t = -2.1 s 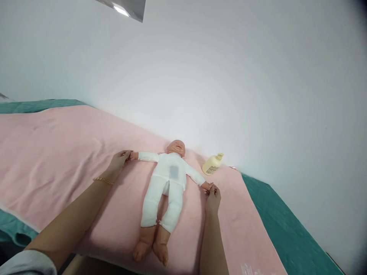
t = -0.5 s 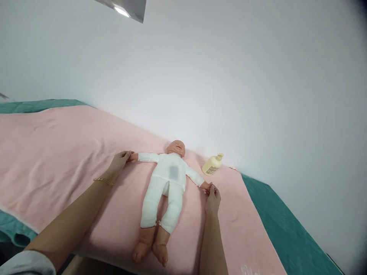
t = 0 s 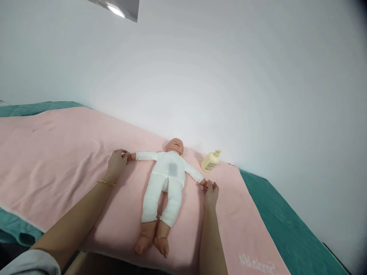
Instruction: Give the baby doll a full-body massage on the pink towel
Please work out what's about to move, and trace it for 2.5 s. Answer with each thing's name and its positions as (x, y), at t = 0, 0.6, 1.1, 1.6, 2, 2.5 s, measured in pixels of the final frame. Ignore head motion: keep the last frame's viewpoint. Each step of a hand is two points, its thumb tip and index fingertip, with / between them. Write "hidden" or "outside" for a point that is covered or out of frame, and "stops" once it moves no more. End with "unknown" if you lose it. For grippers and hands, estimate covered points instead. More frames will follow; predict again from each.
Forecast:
left hand: (129, 153)/(128, 153) (134, 205)/(128, 213) (144, 251)/(146, 225) (132, 239)/(135, 219) (116, 234)/(111, 212) (131, 215)/(130, 200)
right hand: (210, 180)/(212, 181) (208, 180)/(206, 182) (208, 179)/(209, 181) (208, 179)/(209, 181) (209, 178)/(213, 178) (202, 177)/(205, 171)

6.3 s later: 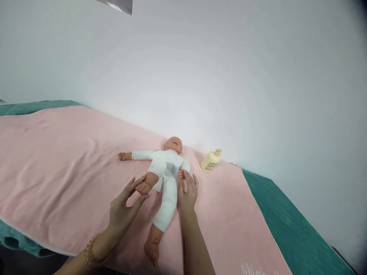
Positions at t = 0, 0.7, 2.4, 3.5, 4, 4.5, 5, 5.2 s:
left hand: (145, 192)/(142, 179) (152, 184)/(150, 172) (117, 241)/(120, 225) (148, 194)/(145, 181) (155, 181)/(151, 169) (152, 185)/(148, 172) (119, 220)/(119, 204) (113, 234)/(114, 217)
right hand: (181, 180)/(183, 171) (176, 180)/(173, 171) (208, 182)/(209, 183) (179, 180)/(176, 172) (175, 181)/(169, 175) (182, 180)/(179, 173) (205, 179)/(210, 173) (209, 180)/(213, 178)

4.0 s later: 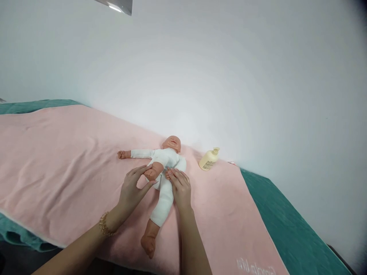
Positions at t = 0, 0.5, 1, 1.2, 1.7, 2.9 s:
left hand: (153, 178)/(150, 167) (150, 182)/(147, 170) (118, 215)/(118, 199) (112, 229)/(113, 213) (108, 234)/(112, 214) unknown
right hand: (173, 178)/(167, 172) (180, 178)/(177, 171) (202, 177)/(208, 171) (207, 178)/(211, 176) unknown

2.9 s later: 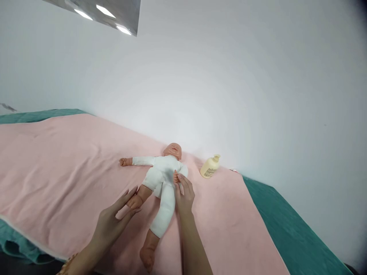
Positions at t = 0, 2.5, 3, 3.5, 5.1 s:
right hand: (178, 183)/(179, 176) (202, 190)/(204, 193) (207, 186)/(217, 188) (175, 183)/(177, 176) (205, 186)/(212, 182)

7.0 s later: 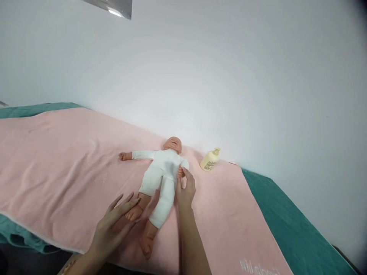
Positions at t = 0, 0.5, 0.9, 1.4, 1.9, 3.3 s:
left hand: (132, 216)/(137, 201) (149, 186)/(149, 173) (147, 187)/(146, 172) (132, 215)/(134, 195) (119, 235)/(123, 216) (131, 219)/(135, 200)
right hand: (181, 177)/(184, 169) (174, 178)/(172, 172) (174, 178)/(171, 173) (196, 177)/(200, 171) (206, 181)/(213, 183) (188, 178)/(193, 171)

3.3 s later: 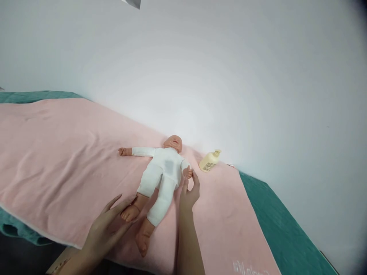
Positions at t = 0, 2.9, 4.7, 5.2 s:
left hand: (129, 216)/(133, 198) (108, 191)/(110, 180) (136, 141)/(133, 134) (160, 157)/(166, 151)
right hand: (188, 178)/(193, 172) (198, 203)/(206, 200) unknown

